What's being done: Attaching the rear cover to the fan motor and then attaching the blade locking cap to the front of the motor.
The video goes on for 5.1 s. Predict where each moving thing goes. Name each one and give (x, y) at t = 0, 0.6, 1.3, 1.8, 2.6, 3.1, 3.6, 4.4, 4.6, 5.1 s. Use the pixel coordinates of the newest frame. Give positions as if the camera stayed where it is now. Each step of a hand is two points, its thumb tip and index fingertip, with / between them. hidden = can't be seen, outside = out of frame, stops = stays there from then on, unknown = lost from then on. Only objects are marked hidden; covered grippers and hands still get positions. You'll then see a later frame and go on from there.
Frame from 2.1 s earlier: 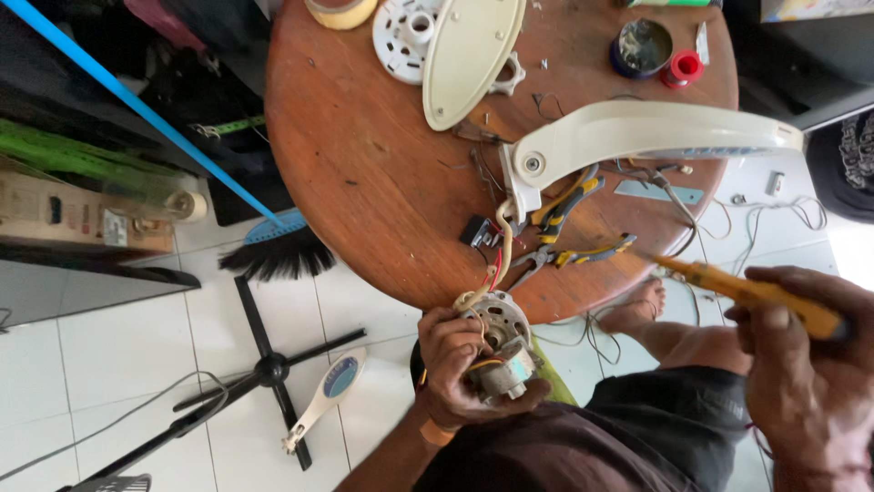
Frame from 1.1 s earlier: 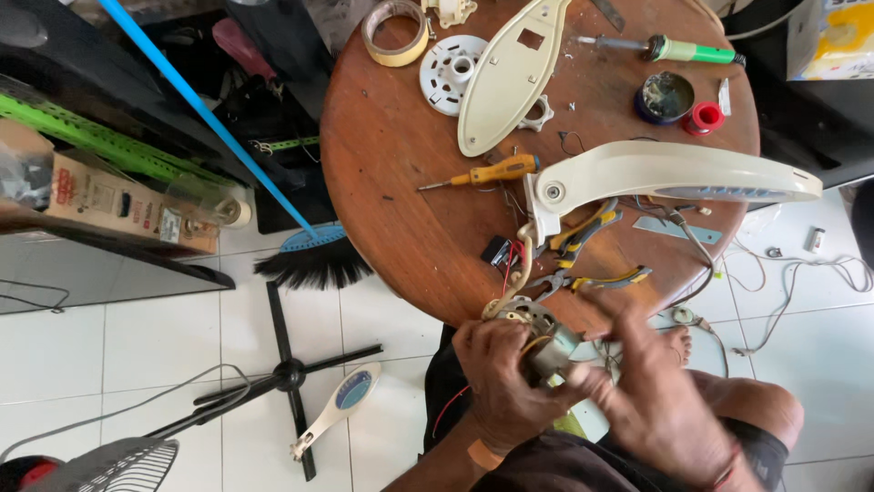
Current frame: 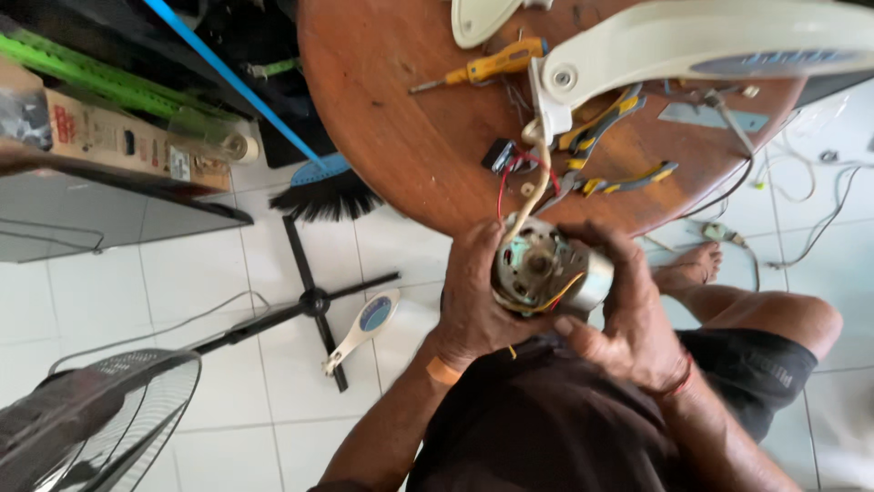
metal fan motor with wires: (544, 271) (527, 225) (524, 210) (524, 208) (506, 198) (507, 200) (508, 201) (509, 194) (509, 189) (508, 184)
oval cream plastic cover panel: (481, 16) (481, 16) (481, 16) (481, 16) (481, 16) outside outside outside outside outside
left hand: (567, 315)/(500, 222) (530, 256)/(491, 182) (535, 253)/(484, 167) (546, 242)/(479, 165) (520, 241)/(459, 171) (523, 235)/(459, 173) (519, 233)/(457, 172) (521, 235)/(459, 171) (519, 230)/(460, 166) (516, 229)/(458, 166)
right hand: (551, 331)/(588, 221) (546, 275)/(556, 185) (541, 254)/(557, 170) (557, 261)/(575, 162) (618, 1)/outside outside outside (395, 27)/(394, 39) outside outside

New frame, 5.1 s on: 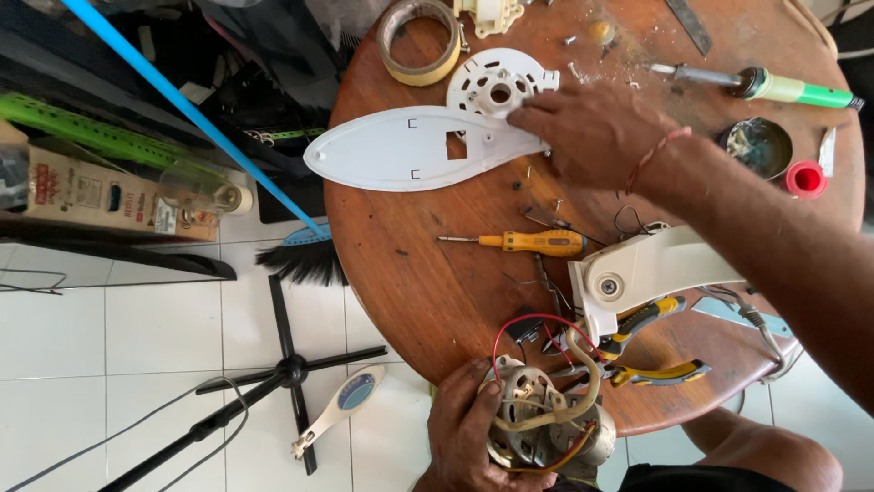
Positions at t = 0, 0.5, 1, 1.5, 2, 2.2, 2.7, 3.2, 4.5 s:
metal fan motor with wires: (546, 421) (547, 417) (546, 409) (545, 415) (542, 411) (543, 408) (538, 399) (529, 393) (532, 389)
round white perforated motor cover: (498, 90) (528, 144) (524, 136) (544, 60) (508, 93) (502, 114) stops
left hand: (554, 480)/(492, 387) (499, 406)/(492, 386) (499, 396)/(494, 381) (496, 393)/(486, 372) (497, 391)/(488, 381) (493, 386)/(487, 377) (497, 387)/(490, 372) (499, 389)/(491, 378) (497, 381)/(491, 370)
right hand: (546, 152)/(506, 110) (562, 169)/(537, 147) (536, 167)/(513, 141) (549, 100)/(534, 64) (514, 92)/(503, 80) (534, 59)/(516, 51) (587, 83)/(587, 107) (476, 42)/(438, 44) (473, 33)/outside

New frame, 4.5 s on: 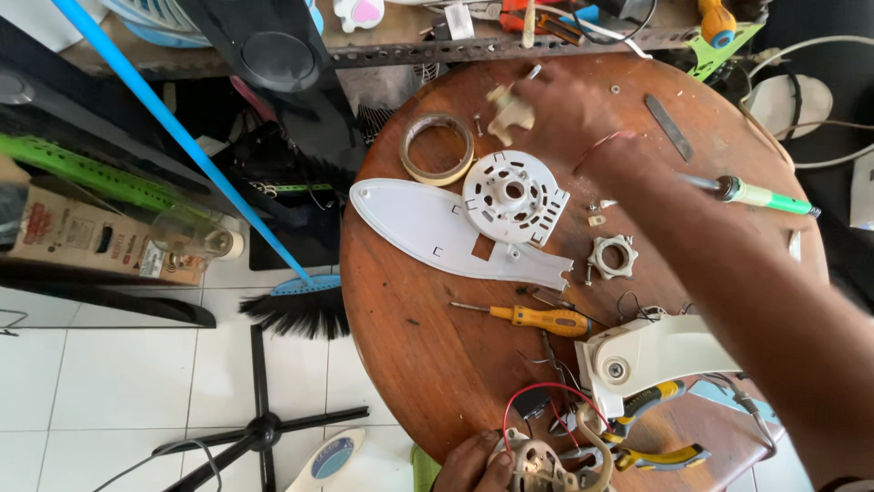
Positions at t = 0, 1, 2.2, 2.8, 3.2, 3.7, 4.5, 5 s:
metal fan motor with wires: (544, 470) outside outside (469, 458) (471, 459) (501, 476) outside outside
curved cream fan neck arm: (690, 344) (754, 360) (712, 307) (600, 253) (662, 330) (686, 369) stops
cream plastic gearbox: (509, 112) (487, 127) stops
left hand: (507, 461)/(502, 449) outside/(487, 442) outside/(401, 460) outside/(427, 411) (496, 491)/(432, 419) outside/(461, 435) outside/(507, 451) outside/(553, 465)
right hand: (494, 129)/(510, 95) (796, 371)/(792, 274) (753, 340)/(788, 276) (655, 289)/(667, 232) (703, 320)/(731, 301) (647, 342)/(657, 349) (661, 396)/(651, 375) outside

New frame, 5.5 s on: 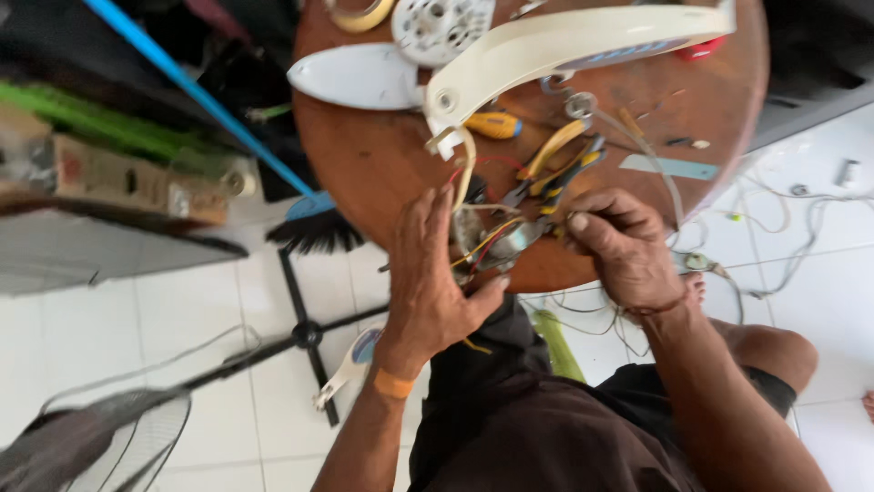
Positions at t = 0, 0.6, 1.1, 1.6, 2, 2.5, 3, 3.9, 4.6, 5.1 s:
yellow-handled screwdriver: (489, 124) (489, 124) (489, 124) (489, 124) (489, 124) (489, 124) (489, 124) (504, 121) (626, 172) (578, 225)
metal fan motor with wires: (485, 246) (489, 231) (477, 240) (478, 250) (478, 235) (481, 228) (489, 226) (495, 232) (493, 234) (491, 238)
left hand: (511, 278)/(454, 183) (500, 253)/(476, 227) (452, 261)/(462, 222) (469, 292)/(449, 237) (449, 255)/(456, 204) (450, 243)/(464, 193) (474, 209)/(478, 186) (477, 211)/(473, 201) (470, 212)/(466, 205) (471, 216)/(469, 210)
right hand: (583, 221)/(580, 209) (543, 254)/(535, 249) (522, 292)/(514, 283) (500, 302)/(495, 290) (497, 292)/(494, 281) (498, 292)/(491, 280) (496, 213)/(492, 203) (528, 136)/(524, 113) (654, 191)/(665, 158) (618, 234)/(636, 220)

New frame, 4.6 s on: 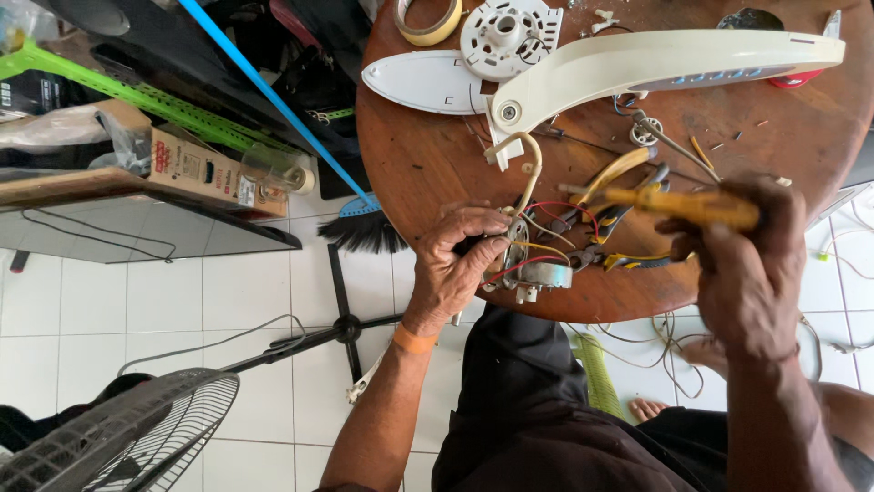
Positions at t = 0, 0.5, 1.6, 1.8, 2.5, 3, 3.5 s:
yellow-handled screwdriver: (676, 205) (620, 256) (609, 255) (604, 255) (604, 258) (609, 252) (610, 255)
left hand: (506, 239)/(502, 232) (507, 243)/(505, 236) (508, 240)/(505, 231) (509, 240)/(506, 228) (507, 246)/(508, 229) (490, 253)/(504, 231) (481, 232)/(504, 230)
right hand: (704, 229)/(719, 195) (662, 271)/(683, 258) (641, 268)/(649, 246) (642, 264)/(648, 243) (644, 268)/(643, 251) (651, 270)/(652, 257) (655, 272)/(655, 259)

